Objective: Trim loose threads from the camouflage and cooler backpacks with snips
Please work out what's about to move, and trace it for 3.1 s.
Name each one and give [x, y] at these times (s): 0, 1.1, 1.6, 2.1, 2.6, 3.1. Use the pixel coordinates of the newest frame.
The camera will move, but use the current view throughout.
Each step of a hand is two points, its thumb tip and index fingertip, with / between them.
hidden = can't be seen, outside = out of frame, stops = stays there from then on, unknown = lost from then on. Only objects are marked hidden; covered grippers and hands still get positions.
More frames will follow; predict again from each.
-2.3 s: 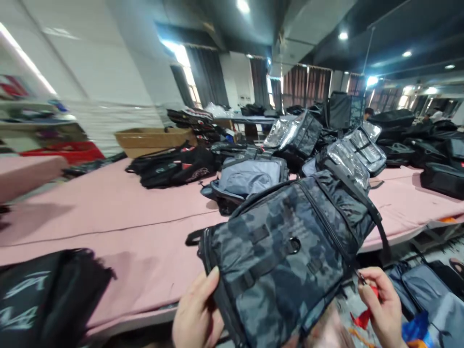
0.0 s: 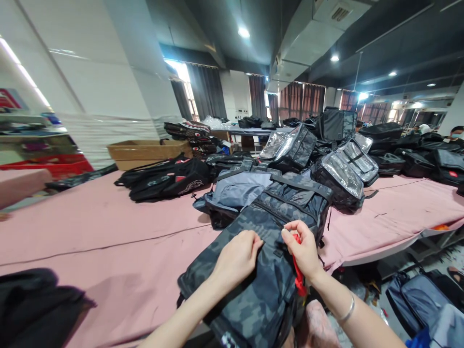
red thread snips: [297, 242] [283, 247] [285, 241] [282, 250] [278, 260] [286, 244]
left hand: [258, 241]/[258, 250] [251, 238]/[248, 249] [259, 262]/[263, 254] [245, 256]/[247, 259] [251, 252]/[251, 255] [240, 234]/[243, 236]
right hand: [282, 232]/[285, 232] [276, 244]/[277, 245] [278, 241]/[281, 241] [273, 250]/[276, 250] [269, 260]/[273, 261] [277, 245]/[281, 244]

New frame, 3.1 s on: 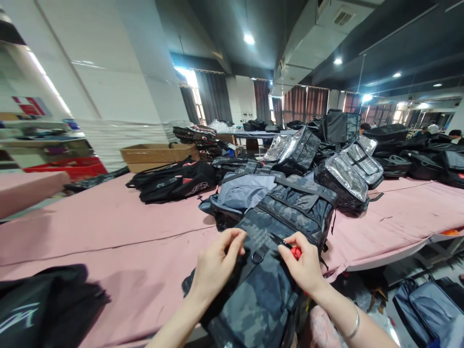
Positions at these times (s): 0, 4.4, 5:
camouflage backpack: [265, 259] [299, 297] [296, 298]
red thread snips: [290, 248] [279, 236] [278, 238]
left hand: [245, 237]/[248, 239] [214, 294]/[215, 275] [244, 287]/[245, 292]
right hand: [281, 249]/[284, 248] [270, 237]/[274, 239] [271, 237]/[273, 234]

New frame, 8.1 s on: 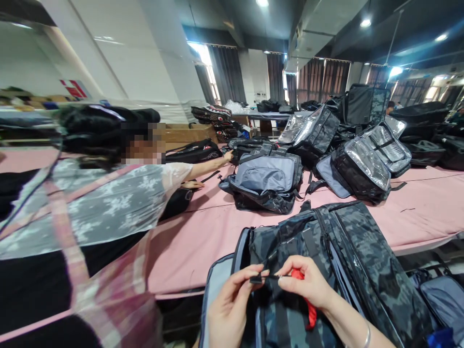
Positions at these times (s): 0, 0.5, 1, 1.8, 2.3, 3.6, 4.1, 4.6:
camouflage backpack: [323, 274] [322, 273] [321, 272] [320, 272] [318, 272] [320, 281] [308, 278] [313, 263]
red thread snips: [296, 276] [308, 259] [316, 249] [296, 254] [313, 244] [331, 247] outside [369, 301]
left hand: [252, 279]/[255, 276] [265, 267]/[269, 271] [282, 238]/[282, 243] [281, 239]/[280, 244] [278, 226]/[277, 233] [278, 230]/[276, 225] unknown
right hand: [278, 282]/[281, 282] [299, 249]/[298, 253] [306, 240]/[305, 241] [293, 255]/[293, 251] [305, 239]/[304, 238] [321, 246]/[320, 244] outside/[365, 345] [354, 295]/[352, 290]

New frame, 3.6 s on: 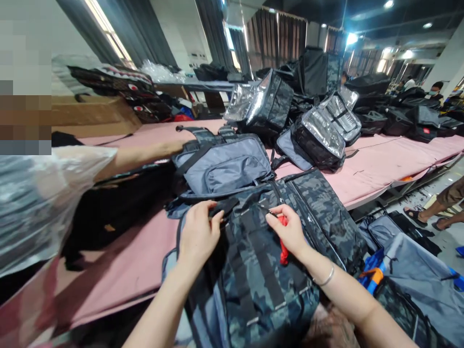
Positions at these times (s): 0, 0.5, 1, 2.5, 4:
camouflage backpack: [272, 251] [267, 251] [268, 237] [272, 235] [273, 236]
red thread snips: [280, 218] [331, 305] [318, 253] [301, 310] [297, 309]
right hand: [269, 219]/[270, 218] [321, 307]/[316, 286] [306, 253]/[305, 249] [290, 319]/[285, 318] [287, 317]/[284, 301]

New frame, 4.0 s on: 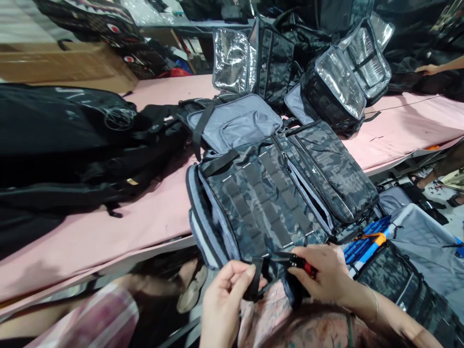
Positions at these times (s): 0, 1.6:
camouflage backpack: [279, 198] [271, 204]
red thread snips: [303, 265] [333, 243]
left hand: [252, 269]/[252, 279] [309, 227]/[308, 231]
right hand: [292, 271]/[290, 257] [327, 245]/[327, 239]

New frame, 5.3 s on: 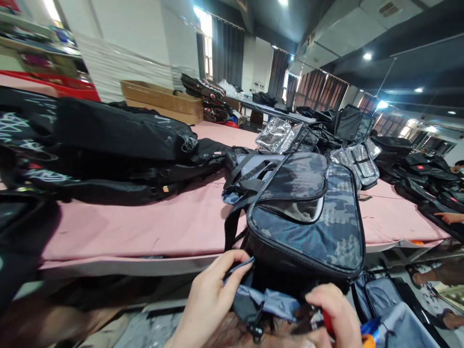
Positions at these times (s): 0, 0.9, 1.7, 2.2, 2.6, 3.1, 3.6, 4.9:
camouflage backpack: [301, 232] [298, 229] [303, 228] [309, 220] [311, 207] [314, 203] [316, 199] [316, 196]
red thread snips: hidden hidden [346, 311] [345, 276] [335, 255] [348, 242] [361, 238] [343, 237]
left hand: [250, 266]/[249, 263] [248, 258]/[249, 259] [304, 246]/[324, 241] [325, 197]/[327, 193] [347, 221]/[331, 215] [339, 209]/[333, 214] [338, 206]/[331, 211] [339, 202]/[331, 209]

